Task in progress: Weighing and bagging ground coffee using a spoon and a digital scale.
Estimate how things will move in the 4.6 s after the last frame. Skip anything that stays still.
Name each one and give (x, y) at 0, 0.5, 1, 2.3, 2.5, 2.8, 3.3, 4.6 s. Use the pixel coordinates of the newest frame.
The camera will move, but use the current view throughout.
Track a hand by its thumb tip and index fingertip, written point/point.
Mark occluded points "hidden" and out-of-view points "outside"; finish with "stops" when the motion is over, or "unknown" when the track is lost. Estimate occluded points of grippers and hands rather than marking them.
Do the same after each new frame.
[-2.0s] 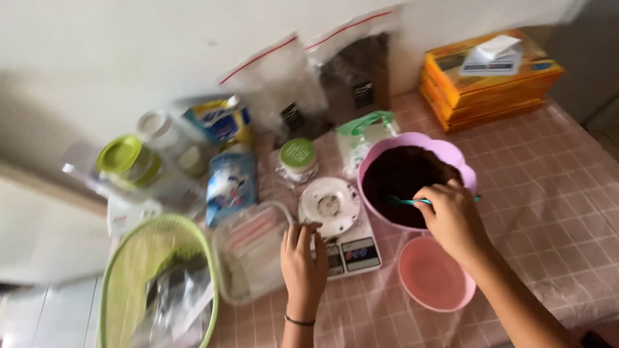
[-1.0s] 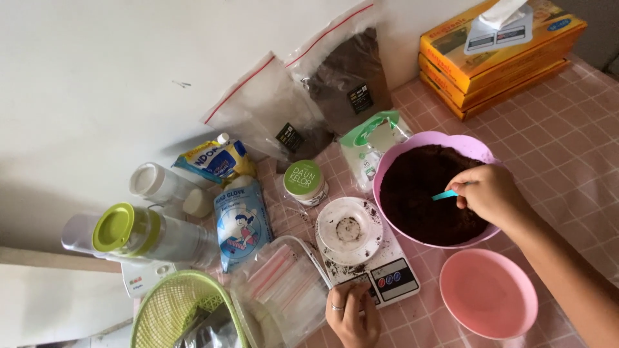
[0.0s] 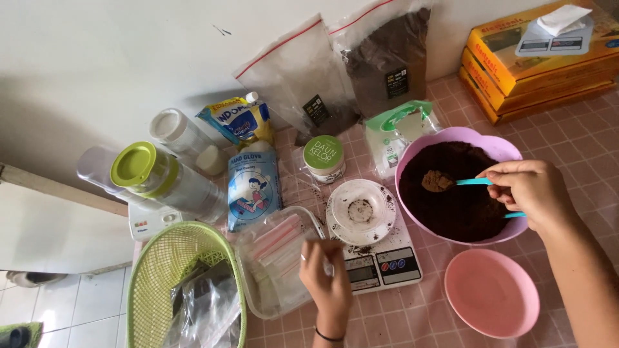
teal plastic spoon: (467, 182) (473, 181) (472, 183) (468, 180) (461, 177) (409, 192) (390, 201) (459, 202)
left hand: (334, 249)/(342, 248) (324, 228)/(336, 229) (321, 227)/(334, 227) (326, 229)/(335, 224) (325, 229)/(334, 224) (325, 231)/(334, 225) (323, 228)/(333, 227) (323, 234)/(334, 232)
right hand: (489, 178)/(481, 176) (498, 178)/(488, 177) (499, 177)/(488, 178) (492, 176)/(483, 176) (490, 171)/(479, 172) (432, 188)/(421, 185) (407, 196)/(398, 198) (474, 197)/(464, 198)

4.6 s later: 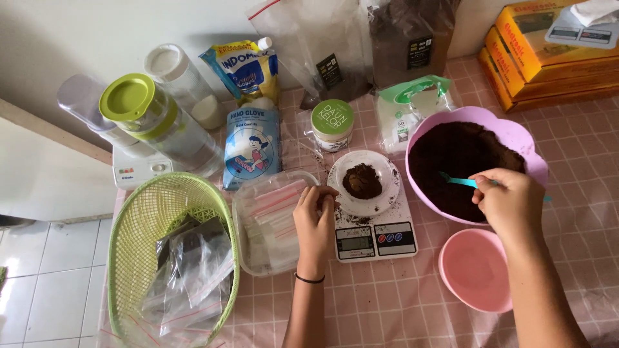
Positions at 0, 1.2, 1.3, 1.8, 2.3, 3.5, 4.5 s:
teal plastic spoon: (466, 182) (416, 174) (404, 175) (410, 171) (412, 172) (458, 188) (458, 188)
left hand: (326, 199)/(338, 198) (327, 198)/(339, 198) (326, 197)/(337, 196) (327, 198)/(338, 197) (325, 197)/(337, 197) (282, 218)/(286, 200) (254, 196)/(256, 195)
right hand: (480, 179)/(470, 179) (438, 175)/(429, 172) (421, 179)/(412, 175) (432, 177)/(420, 175) (434, 176)/(426, 172) (384, 207)/(381, 208) (368, 223)/(364, 223)

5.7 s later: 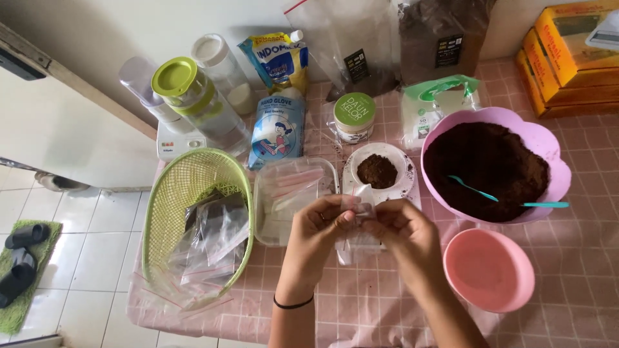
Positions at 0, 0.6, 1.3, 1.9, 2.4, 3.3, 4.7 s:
small clear zip bag: (356, 220) (360, 197) (364, 221) (374, 226) (382, 230) (380, 228) (237, 229)
left hand: (351, 216)/(356, 204) (382, 226)/(368, 210) (376, 238)/(351, 217) (378, 236)/(359, 217) (387, 235)/(366, 221) (384, 233)/(365, 233) (247, 242)/(221, 247)
right hand: (367, 227)/(372, 215) (373, 225)/(374, 226) (378, 230)/(368, 227) (384, 229)/(376, 224) (393, 231)/(387, 223) (390, 231)/(385, 229) (253, 225)/(243, 218)

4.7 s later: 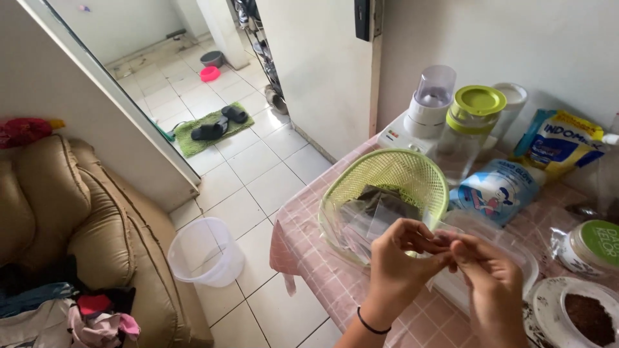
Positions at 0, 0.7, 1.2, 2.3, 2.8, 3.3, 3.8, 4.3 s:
small clear zip bag: (445, 238) (456, 237) (463, 238) (454, 223) (500, 261) (592, 336) outside outside
left hand: (458, 255)/(432, 239) (465, 257)/(440, 242) (476, 261)/(450, 242) (450, 251)/(460, 242) (492, 270)/(474, 274) (550, 341)/outside outside outside
right hand: (454, 246)/(443, 234) (468, 252)/(460, 234) (470, 255)/(469, 239) (460, 260)/(463, 240) (483, 276)/(475, 297) (555, 341)/outside outside outside

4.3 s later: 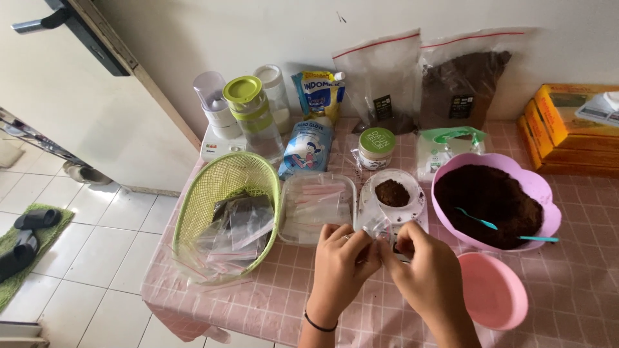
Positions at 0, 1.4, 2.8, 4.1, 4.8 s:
small clear zip bag: (379, 228) (412, 230) (417, 234) (406, 220) (401, 225)
left hand: (376, 242)/(364, 254) (396, 252)/(404, 223) (423, 249)/(424, 203) (397, 241)/(409, 201) (398, 246)/(401, 204)
right hand: (381, 244)/(401, 254) (428, 235)/(447, 241) (413, 217)/(432, 223) (471, 224)/(483, 216) (491, 236)/(495, 221)

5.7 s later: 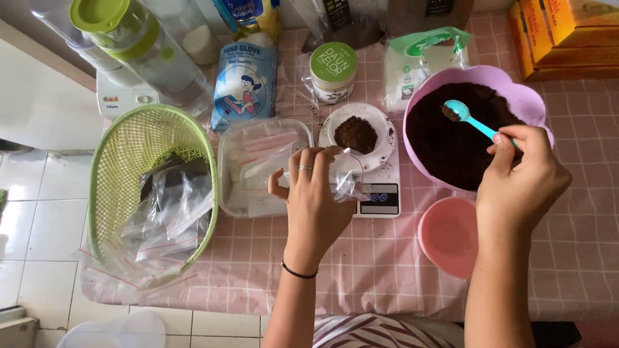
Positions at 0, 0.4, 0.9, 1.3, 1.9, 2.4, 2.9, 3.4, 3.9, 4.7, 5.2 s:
teal plastic spoon: (482, 127) (475, 143) (466, 144) (461, 124) (367, 151) (368, 146) (380, 137) (358, 145) (383, 126) (371, 153) (361, 161)
small clear zip bag: (343, 178) (340, 178) (342, 176) (342, 174) (339, 164) (331, 162) (332, 138) (334, 137) (325, 141) (320, 147) (323, 148)
left hand: (349, 186)/(340, 156) (349, 185)/(337, 158) (350, 198)/(339, 160) (357, 189)/(337, 156) (362, 182)/(335, 150) (345, 177)/(322, 147) (336, 154)/(316, 126) (348, 141)/(320, 123) (342, 139)/(314, 122) (341, 152)/(313, 129) (347, 157)/(317, 127)
right hand: (506, 137)/(502, 136) (492, 153)/(493, 146) (480, 153)/(479, 144) (482, 133)/(481, 131) (378, 156)/(376, 157) (385, 152)/(382, 151) (402, 145)/(400, 141) (373, 157)/(370, 149) (403, 146)/(405, 138) (384, 161)/(381, 160) (375, 170)/(375, 168)

